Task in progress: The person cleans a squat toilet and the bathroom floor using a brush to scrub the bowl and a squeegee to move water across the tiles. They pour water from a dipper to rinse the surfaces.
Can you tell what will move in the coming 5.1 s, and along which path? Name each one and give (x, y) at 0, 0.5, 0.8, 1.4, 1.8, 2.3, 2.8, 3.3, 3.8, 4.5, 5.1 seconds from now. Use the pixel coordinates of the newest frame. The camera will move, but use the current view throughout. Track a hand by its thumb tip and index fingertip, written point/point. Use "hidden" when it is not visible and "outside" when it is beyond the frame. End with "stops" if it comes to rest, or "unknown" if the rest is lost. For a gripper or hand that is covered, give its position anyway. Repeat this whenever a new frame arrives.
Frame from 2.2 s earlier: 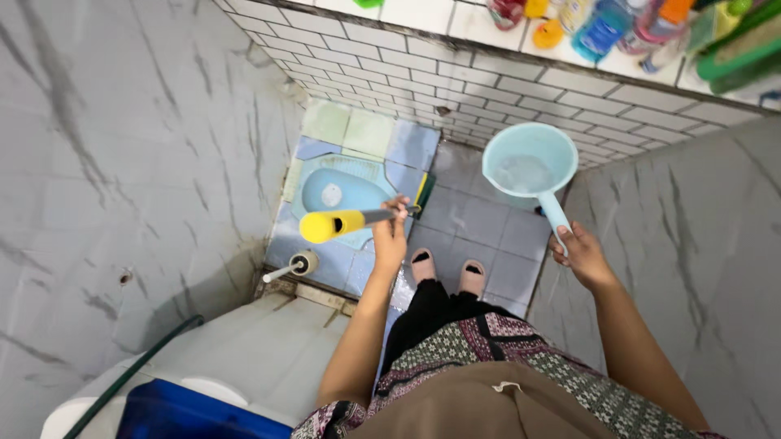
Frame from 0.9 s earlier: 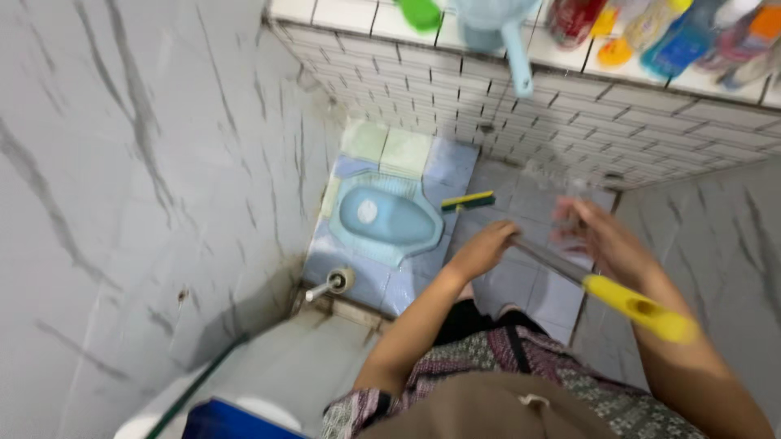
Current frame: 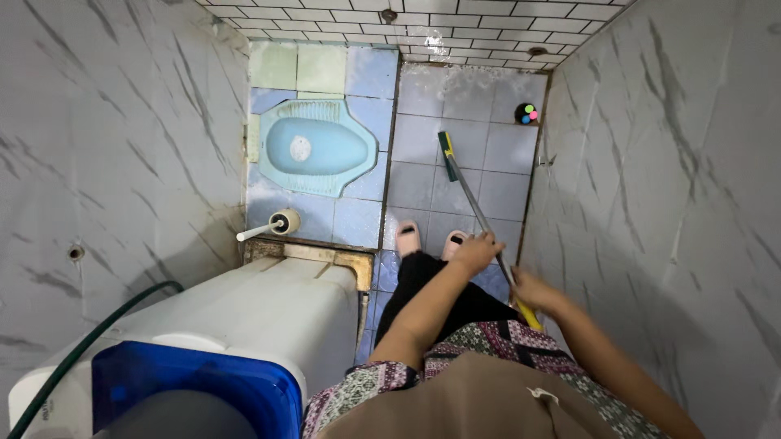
long-handled green and yellow floor brush: (481, 219) (441, 197) (428, 185) (424, 180) (424, 209) (406, 187) (409, 206) (424, 176) (430, 175) (449, 168) (456, 229)
left hand: (493, 252)/(503, 245) (454, 254)/(461, 237) (424, 234)/(423, 226) (415, 245)/(415, 235) (416, 241)/(414, 232) (408, 239)/(420, 250) (432, 294)/(438, 295) (456, 254)/(463, 257) (451, 241)/(458, 246) (435, 251)/(438, 246) (467, 260)/(451, 233)
right hand: (510, 285)/(505, 277) (475, 250)/(472, 246) (446, 243)/(447, 231) (438, 226)/(444, 216) (440, 258)/(444, 248) (409, 227)/(419, 216) (417, 246)/(425, 226) (431, 199)/(437, 192) (434, 195)/(440, 181) (450, 189)/(460, 173) (464, 295)/(465, 282)

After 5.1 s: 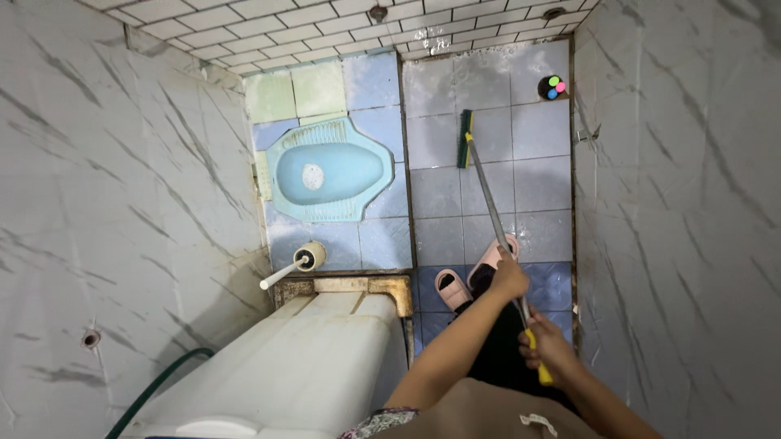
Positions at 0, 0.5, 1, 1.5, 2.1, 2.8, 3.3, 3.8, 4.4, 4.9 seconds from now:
long-handled green and yellow floor brush: (500, 238) (517, 218) (526, 175) (581, 167) (552, 162) (502, 152) (500, 145) (508, 144) (511, 193) (537, 213)
left hand: (520, 272)/(493, 243) (540, 257)/(524, 233) (553, 208)/(533, 200) (568, 239)/(563, 218) (487, 236)/(496, 211) (526, 211)/(526, 186) (536, 210)/(526, 184) (533, 204)/(534, 182) (532, 244)/(535, 239) (538, 265)/(558, 245)
right hand: (528, 319)/(524, 301) (549, 304)/(544, 291) (551, 273)/(553, 243) (600, 242)/(602, 226) (574, 225)/(576, 212) (539, 242)/(542, 221) (538, 235)/(541, 222) (559, 235)/(552, 218) (536, 267)/(531, 252) (541, 287)/(543, 275)

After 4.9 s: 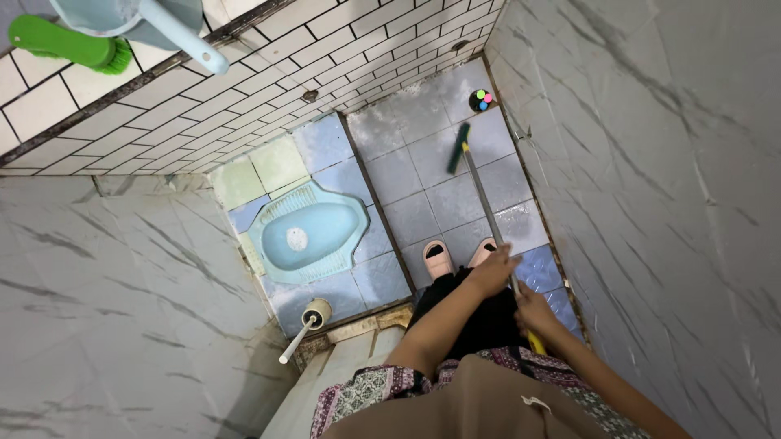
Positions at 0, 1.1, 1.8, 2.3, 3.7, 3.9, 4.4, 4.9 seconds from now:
long-handled green and yellow floor brush: (495, 232) (495, 221) (537, 140) (600, 168) (612, 117) (617, 115) (574, 92) (615, 109)
left hand: (510, 276)/(520, 255) (485, 201)/(486, 206) (483, 203)/(462, 170) (591, 214)/(572, 181) (450, 231)/(445, 235) (449, 222)/(439, 233) (465, 206)/(448, 220) (449, 214)/(434, 226)
right hand: (518, 296)/(517, 282) (544, 285)/(533, 262) (658, 86)/(640, 75) (507, 207)/(516, 165) (591, 157)/(582, 184) (602, 158)/(591, 191) (527, 187)/(543, 217) (557, 188)/(567, 208)

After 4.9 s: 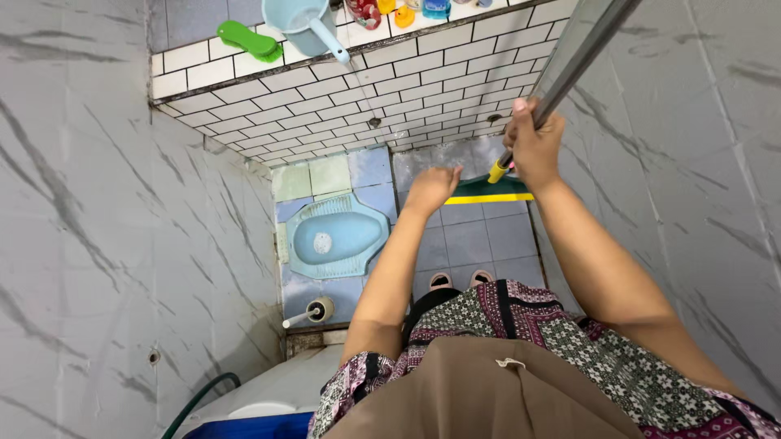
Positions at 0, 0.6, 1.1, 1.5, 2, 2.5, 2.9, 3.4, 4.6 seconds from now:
long-handled green and yellow floor brush: (559, 90) (529, 144) (506, 221) (493, 242) (478, 239) (476, 224) (478, 199) (505, 218) (534, 230)
left hand: (461, 169)/(449, 184) (533, 158)/(521, 143) (507, 228)/(511, 216) (500, 249)/(500, 239) (495, 258)/(494, 252) (498, 248)/(492, 242) (494, 221)/(490, 217) (516, 244)/(517, 240) (563, 246)/(540, 229)
right hand: (518, 103)/(524, 123) (483, 177)/(487, 154) (511, 238)/(503, 226) (527, 243)/(514, 257) (503, 276)/(498, 274) (513, 281)/(507, 265) (502, 241)/(501, 224) (527, 257)/(525, 248) (562, 258)/(563, 253)

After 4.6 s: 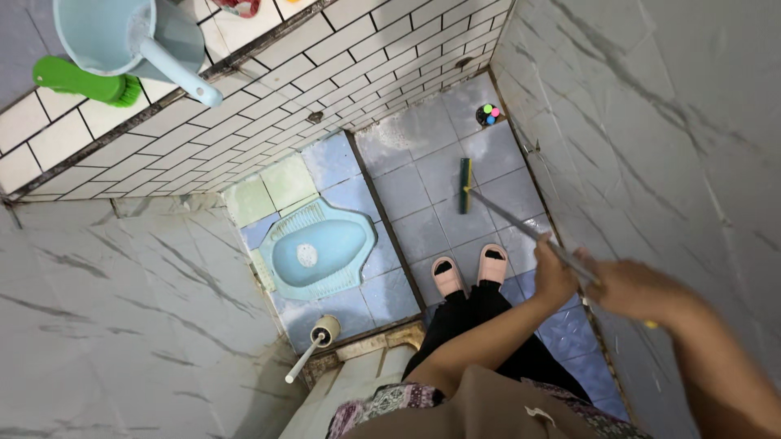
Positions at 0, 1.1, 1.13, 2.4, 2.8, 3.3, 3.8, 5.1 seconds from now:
long-handled green and yellow floor brush: (543, 241) (546, 208) (546, 206) (504, 170) (518, 208) (515, 198) (523, 200) (467, 191)
left hand: (585, 257)/(550, 233) (571, 214)/(530, 195) (574, 212)/(532, 195) (520, 188)/(513, 176) (544, 230)/(532, 217) (529, 219)/(525, 207) (546, 234)/(536, 223) (481, 214)/(478, 205)
right hand: (590, 289)/(588, 273) (597, 235)/(590, 232) (604, 235)/(594, 231) (536, 215)/(536, 220) (570, 269)/(560, 258) (552, 246)/(553, 258) (561, 255)/(557, 254) (500, 236)/(490, 238)

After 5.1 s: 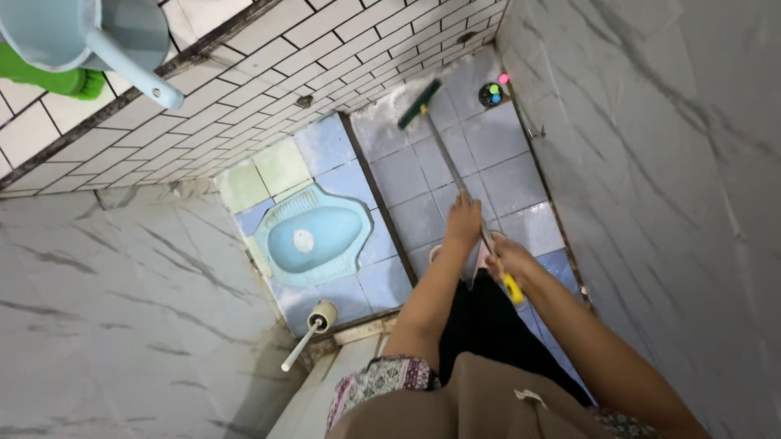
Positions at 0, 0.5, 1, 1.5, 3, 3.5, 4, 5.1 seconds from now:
long-handled green and yellow floor brush: (463, 191) (442, 203) (447, 248) (450, 247) (438, 245) (485, 352) (488, 334) (527, 338)
left hand: (477, 215)/(474, 206) (458, 218)/(455, 211) (469, 267)/(460, 257) (475, 262)/(467, 258) (464, 265)/(461, 252) (525, 378)/(520, 371) (517, 365)/(514, 357) (554, 368)/(532, 340)
right hand: (495, 241)/(485, 242) (476, 255)/(470, 241) (492, 303)/(485, 288) (494, 279)/(490, 276) (490, 293)/(485, 288) (561, 419)/(548, 394) (542, 412)/(535, 390) (575, 424)/(567, 403)

